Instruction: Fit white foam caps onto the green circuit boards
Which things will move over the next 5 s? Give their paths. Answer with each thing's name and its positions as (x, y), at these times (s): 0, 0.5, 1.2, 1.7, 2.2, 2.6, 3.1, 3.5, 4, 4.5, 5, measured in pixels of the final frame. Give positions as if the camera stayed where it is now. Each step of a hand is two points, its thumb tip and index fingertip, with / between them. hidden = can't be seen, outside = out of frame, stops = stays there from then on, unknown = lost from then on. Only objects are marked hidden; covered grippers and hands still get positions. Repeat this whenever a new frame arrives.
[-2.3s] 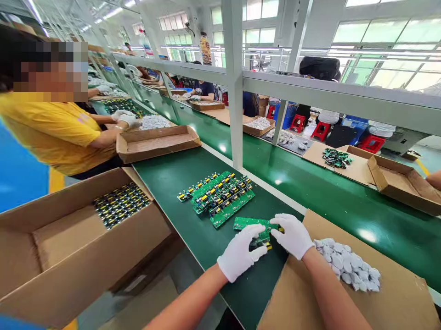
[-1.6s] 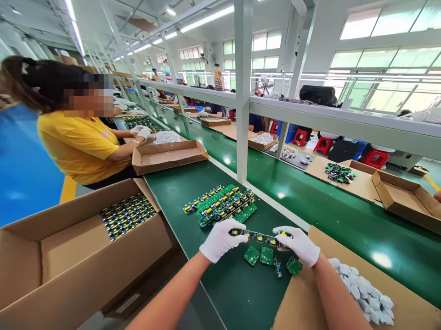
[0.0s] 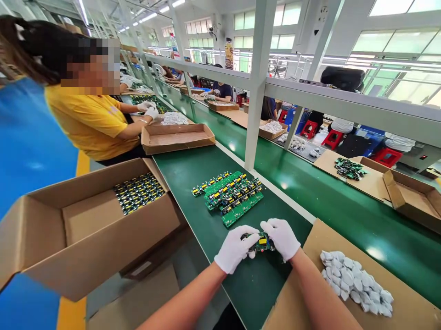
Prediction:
green circuit board strip: (243, 209) (243, 209) (245, 206) (260, 213) (255, 226) (254, 234) (257, 230) (258, 234) (260, 229) hidden hidden
green circuit board strip: hidden hidden hidden hidden (247, 199) (247, 199) (247, 199) (247, 199) (247, 199) (248, 196) (269, 237)
left hand: (260, 234)/(259, 235) (254, 220)/(256, 219) (234, 209)/(237, 200) (246, 219)/(246, 213) (244, 232)/(243, 235) (253, 232)/(248, 227) (252, 225)/(250, 225) (251, 222)/(255, 225) (262, 212)/(267, 224) (243, 210)/(247, 201) (251, 229)/(261, 226)
right hand: (261, 221)/(267, 237) (257, 231)/(265, 240) (272, 227)/(270, 217) (281, 206)/(282, 200) (286, 206)/(285, 219) (265, 219)/(276, 231) (271, 213)/(275, 220) (274, 214)/(274, 221) (277, 215)/(277, 233) (276, 226)/(274, 216) (285, 209)/(286, 203)

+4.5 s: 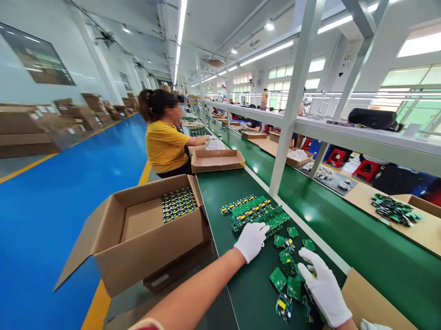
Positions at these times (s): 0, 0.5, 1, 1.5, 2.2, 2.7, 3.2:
green circuit board strip: (271, 224) (294, 275) (291, 283) (286, 271) (276, 259) (277, 266) (288, 256)
left hand: (265, 238)/(269, 228) (274, 261)/(284, 260) (271, 268)/(277, 254) (271, 264)/(267, 257) (267, 256)/(265, 253) (281, 264)/(278, 257) (297, 266)/(290, 273)
right hand: (300, 264)/(299, 251) (311, 245)/(312, 239) (303, 254)/(320, 273) (309, 249)/(313, 267) (300, 243)/(301, 254) (293, 249)/(297, 270) (292, 251)/(300, 270)

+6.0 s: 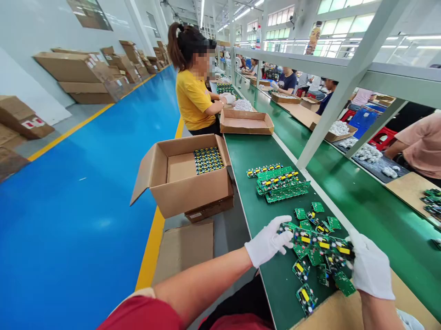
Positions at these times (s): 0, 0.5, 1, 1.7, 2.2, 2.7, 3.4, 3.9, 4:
green circuit board strip: (317, 242) (300, 229) (307, 234) (310, 242) hidden hidden hidden hidden hidden
green circuit board strip: (288, 192) (288, 192) (288, 192) (288, 192) (295, 188) (322, 212) (309, 237) (310, 245) (312, 246)
left hand: (294, 235)/(290, 222) (299, 231)/(290, 221) (312, 229)/(302, 226) (319, 229)/(315, 238) (296, 199)/(303, 191) (291, 209)/(303, 215) (299, 225)/(294, 225) (315, 243)/(307, 235) (314, 241)/(306, 233)
right hand: (349, 231)/(341, 242) (333, 224)/(331, 226) (332, 227)/(329, 226) (316, 231)/(318, 246) (334, 238)/(330, 232) (360, 229)/(353, 220) (353, 226)/(337, 235) unknown

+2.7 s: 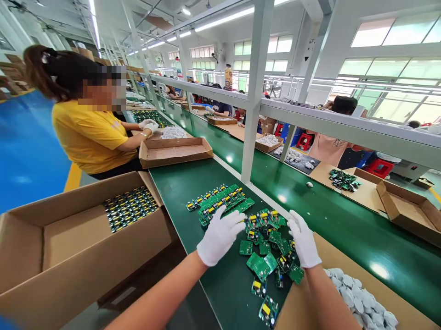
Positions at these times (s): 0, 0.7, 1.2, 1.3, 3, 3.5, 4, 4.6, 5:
green circuit board strip: (263, 219) (255, 249) (257, 257) (258, 257) (260, 256) hidden hidden hidden hidden
green circuit board strip: (240, 208) (240, 208) (240, 208) (240, 208) (240, 208) (240, 208) (239, 209) (274, 249) (272, 254)
left hand: (234, 229)/(247, 229) (242, 243)/(241, 244) (255, 254)/(252, 248) (254, 252)/(252, 247) (264, 238)/(262, 246) (265, 230)/(269, 221) (232, 219)/(233, 217) (246, 252)/(251, 254) (249, 260)/(248, 244)
right hand: (288, 222)/(286, 216) (282, 222)/(276, 236) unknown

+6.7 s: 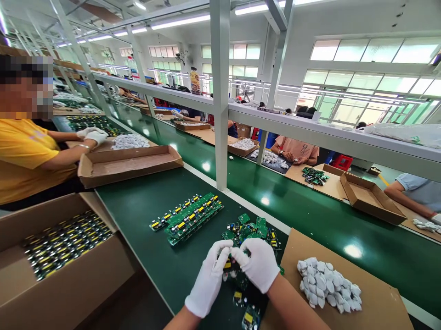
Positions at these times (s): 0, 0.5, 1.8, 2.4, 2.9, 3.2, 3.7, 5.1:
green circuit board strip: (231, 262) (220, 265) hidden hidden hidden hidden hidden hidden
green circuit board strip: (196, 221) (196, 221) (235, 239) (225, 242) (232, 259) (231, 255) (229, 258) hidden
left hand: (230, 248)/(231, 246) (223, 238)/(229, 249) (215, 256)/(219, 243) (213, 254)/(211, 248) (229, 260)/(228, 252) (229, 256)/(227, 249) (230, 254)/(233, 248) (189, 225)/(186, 213)
right hand: (232, 250)/(241, 257) (237, 248)/(240, 262) (259, 227)/(259, 224) (251, 224)/(249, 229) (245, 230)/(249, 245) (247, 227)/(246, 230) (244, 231)/(244, 241) (247, 243)/(245, 230)

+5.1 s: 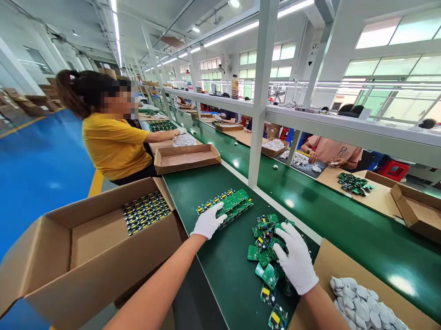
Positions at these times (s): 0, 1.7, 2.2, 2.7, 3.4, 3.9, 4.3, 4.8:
green circuit board strip: (231, 213) (245, 249) (247, 250) (256, 252) (261, 251) (251, 252) (256, 267) (248, 256)
left hand: (225, 215)/(223, 204) (242, 248)/(237, 244) (246, 247)/(245, 244) (264, 257)/(263, 267) (269, 255)/(269, 266) (251, 227)/(250, 223) (253, 247)/(254, 260) (252, 231)/(256, 247)
right hand: (277, 243)/(276, 230) (262, 229)/(264, 236) (268, 224)/(270, 240) (261, 234)/(268, 248) (267, 230)/(269, 244) (269, 233)/(268, 228) (255, 268)/(257, 273) (268, 252)/(266, 260)

